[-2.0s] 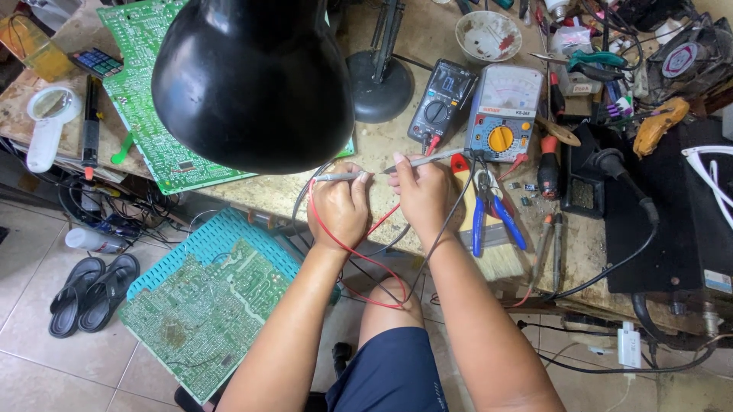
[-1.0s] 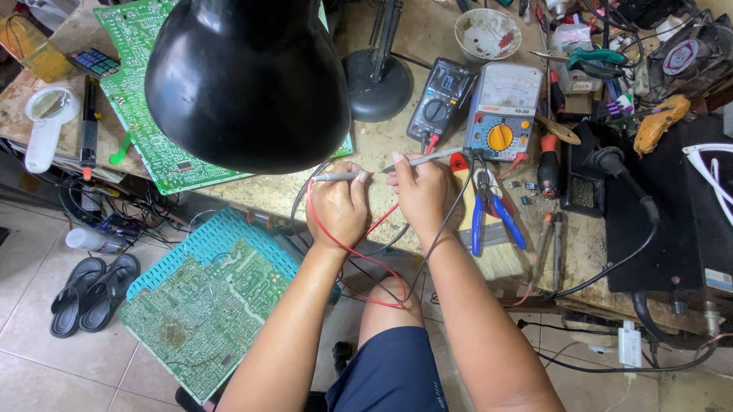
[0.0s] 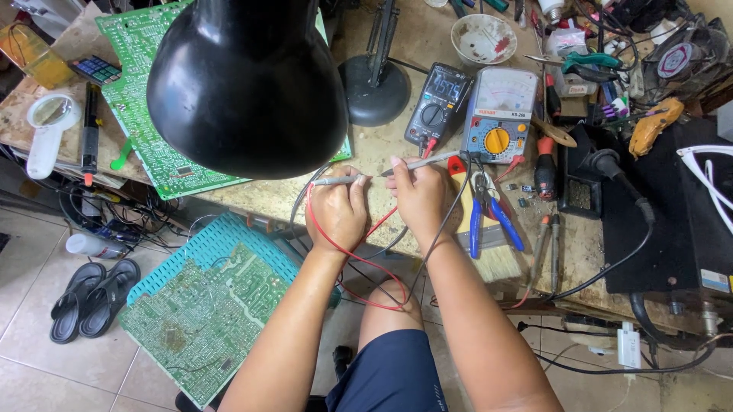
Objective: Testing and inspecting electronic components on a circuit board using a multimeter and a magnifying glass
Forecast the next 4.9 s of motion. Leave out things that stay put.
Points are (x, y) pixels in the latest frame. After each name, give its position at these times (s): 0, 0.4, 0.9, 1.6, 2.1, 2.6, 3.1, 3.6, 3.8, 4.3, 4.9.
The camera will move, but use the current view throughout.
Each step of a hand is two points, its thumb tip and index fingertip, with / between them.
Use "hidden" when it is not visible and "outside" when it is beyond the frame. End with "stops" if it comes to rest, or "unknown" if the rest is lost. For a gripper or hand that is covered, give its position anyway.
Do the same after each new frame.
red-tipped multimeter probe: (338, 180) (339, 181) (338, 180) (338, 180) (338, 180) (339, 181) (319, 194) (174, 314) (180, 321) (169, 328) (181, 316)
black-tipped multimeter probe: (419, 164) (419, 164) (418, 164) (419, 164) (420, 164) (420, 165) (435, 168) (287, 278) (273, 270) (263, 280) (261, 271)
left hand: (367, 177)/(361, 177) (367, 176)/(360, 177) (367, 176)/(360, 177) (367, 177)/(360, 178) (367, 177)/(361, 178) (367, 178)/(361, 178) (340, 186)/(339, 182) (194, 295)/(196, 288) (196, 299)/(198, 294) (185, 303)/(186, 297) (198, 297)/(197, 295)
right hand: (397, 161)/(393, 165) (398, 161)/(393, 165) (396, 161)/(392, 166) (397, 161)/(392, 165) (397, 163)/(393, 166) (396, 162)/(392, 166) (418, 161)/(413, 158) (263, 280)/(261, 274) (252, 276)/(251, 272) (244, 282)/(246, 272) (240, 280)/(239, 273)

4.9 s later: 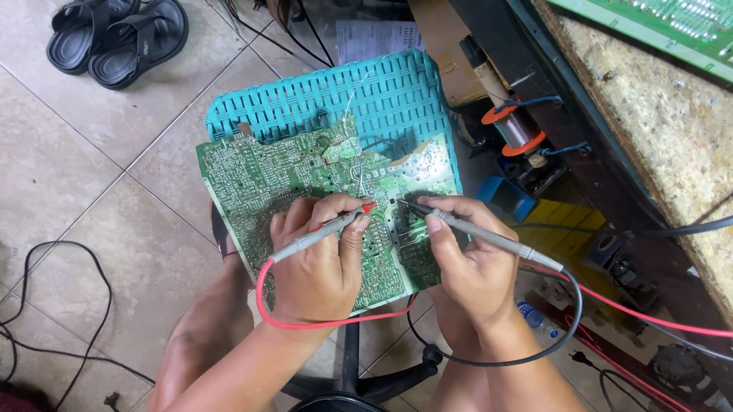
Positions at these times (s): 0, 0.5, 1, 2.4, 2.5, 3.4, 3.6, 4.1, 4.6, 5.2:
red-tipped multimeter probe: (323, 231) (432, 289) (470, 227) (467, 189) (466, 186) (478, 188) stops
black-tipped multimeter probe: (481, 233) (456, 317) (491, 284) (507, 242) (502, 230) (500, 214) (491, 178) stops
white magnifying glass: hidden hidden hidden (386, 213) (392, 214) (404, 227) (410, 230) (417, 232) stops
left hand: (362, 217)/(358, 208) (390, 263)/(404, 231) unknown
right hand: (431, 219)/(431, 204) (411, 297)/(416, 255) (467, 249)/(463, 218) (479, 207)/(478, 186) (481, 201)/(477, 182) (492, 204)/(492, 186) (488, 209)/(495, 184) (490, 213)/(498, 189) (488, 211)/(496, 187) (485, 210)/(496, 188)

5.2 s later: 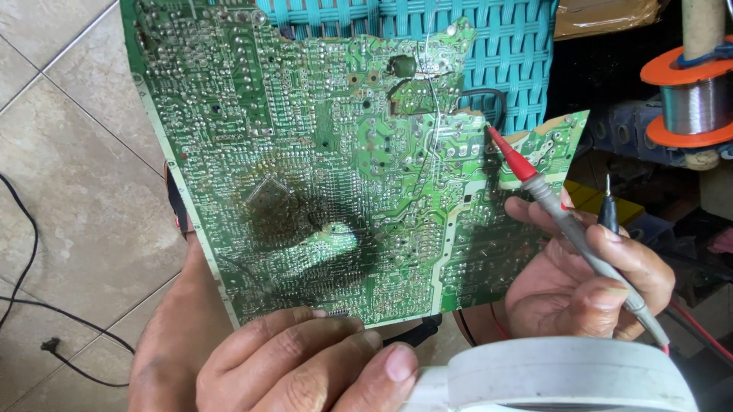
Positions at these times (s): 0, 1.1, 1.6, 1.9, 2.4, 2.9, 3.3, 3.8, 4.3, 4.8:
left hand: (400, 346)/(406, 349) (402, 345)/(402, 343) (402, 345)/(403, 352) (402, 352)/(405, 354) (398, 346)/(403, 349) (405, 351)/(404, 353) (401, 354)/(396, 357) (399, 352)/(380, 357) (395, 358)/(392, 363) (397, 364)/(381, 359)

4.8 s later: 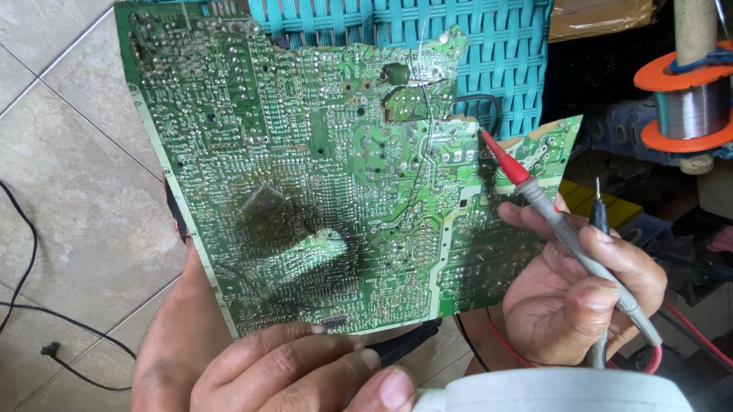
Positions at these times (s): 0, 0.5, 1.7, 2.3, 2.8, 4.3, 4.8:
red-tipped multimeter probe: (567, 235) (568, 235) (571, 231) (577, 235) (581, 359) hidden hidden
black-tipped multimeter probe: (599, 225) (600, 226) (602, 222) (608, 226) outside hidden outside
white magnifying glass: (538, 393) (539, 394) (550, 396) (554, 404) outside hidden hidden
left hand: (398, 366)/(382, 361) (402, 365)/(388, 365) (405, 361)/(382, 365) (405, 370)/(401, 374) outside unknown
right hand: (595, 293)/(599, 240) (598, 294)/(601, 241) (600, 288)/(601, 236) (605, 293)/(609, 241) outside/(538, 314) unknown

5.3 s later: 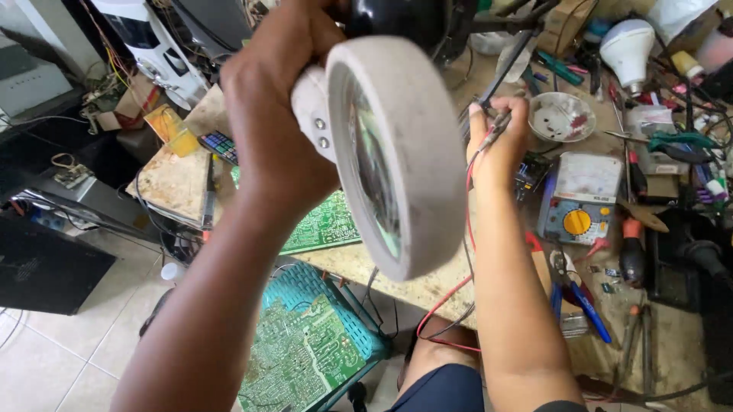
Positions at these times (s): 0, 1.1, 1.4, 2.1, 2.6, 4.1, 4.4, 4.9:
red-tipped multimeter probe: (490, 135) (507, 96) (490, 121) (479, 128) hidden (469, 184) (477, 180) (477, 176)
black-tipped multimeter probe: (498, 128) (483, 125) (477, 136) (467, 144) hidden hidden hidden (482, 177)
white magnifying glass: (384, 149) (401, 147) outside (292, 58) (367, 85) (346, 198) (344, 201) (336, 193)
black desk lamp: (407, 23) (421, 57) (385, 85) (372, 80) (323, 3) (470, 116) (453, 124) (467, 113)
left hand: (355, 60)/(345, 76) (389, 62)/(322, 77) outside outside/(318, 6) (304, 39)/(287, 48) (340, 229)/(325, 202) (337, 233)/(322, 208) (333, 223)/(319, 202)
right hand: (476, 106)/(493, 106) (459, 128)/(469, 125) (469, 110)/(484, 109) (442, 134)/(470, 130) (445, 133)/(468, 134) (471, 192)/(489, 173) (498, 211)/(517, 195) (487, 202)/(503, 186)

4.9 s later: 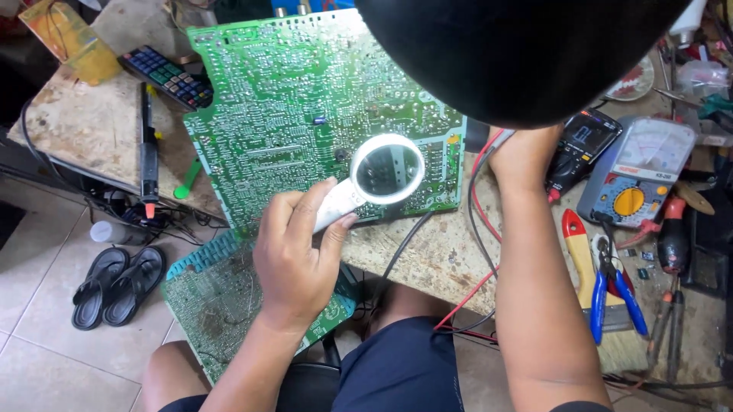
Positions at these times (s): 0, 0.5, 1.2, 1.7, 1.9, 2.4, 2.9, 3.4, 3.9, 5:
red-tipped multimeter probe: (499, 137) (503, 136) (499, 137) (500, 135) (497, 138) (505, 133) (606, 103) (375, 277) (343, 200) (341, 184)
black-tipped multimeter probe: (505, 140) (508, 136) (506, 138) (506, 137) (504, 139) (513, 134) (594, 134) (414, 308) (455, 201) (443, 214)
white magnifying glass: (369, 182) (381, 190) (388, 192) (387, 191) (387, 193) (61, 160) (94, 155) (96, 161) stops
black desk lamp: (515, 55) (526, 55) (522, 57) (518, 54) (516, 55) (519, 29) (521, 13) stops
left hand: (348, 213)/(327, 183) (356, 220)/(333, 185) (362, 222)/(339, 187) (360, 222)/(339, 187) (359, 223)/(337, 188) (103, 199)/(60, 195) (93, 179)/(48, 179) (372, 265)/(373, 223) (372, 176)/(365, 163) (372, 169)/(367, 168)
right hand: (506, 170)/(531, 153) (503, 174)/(525, 159) (513, 179)/(532, 166) (518, 173)/(534, 162) (549, 137)/(572, 122) (505, 95)/(524, 78) (592, 93)/(598, 80) (362, 310)/(379, 279) (435, 165)/(440, 146) (407, 179)/(407, 172)

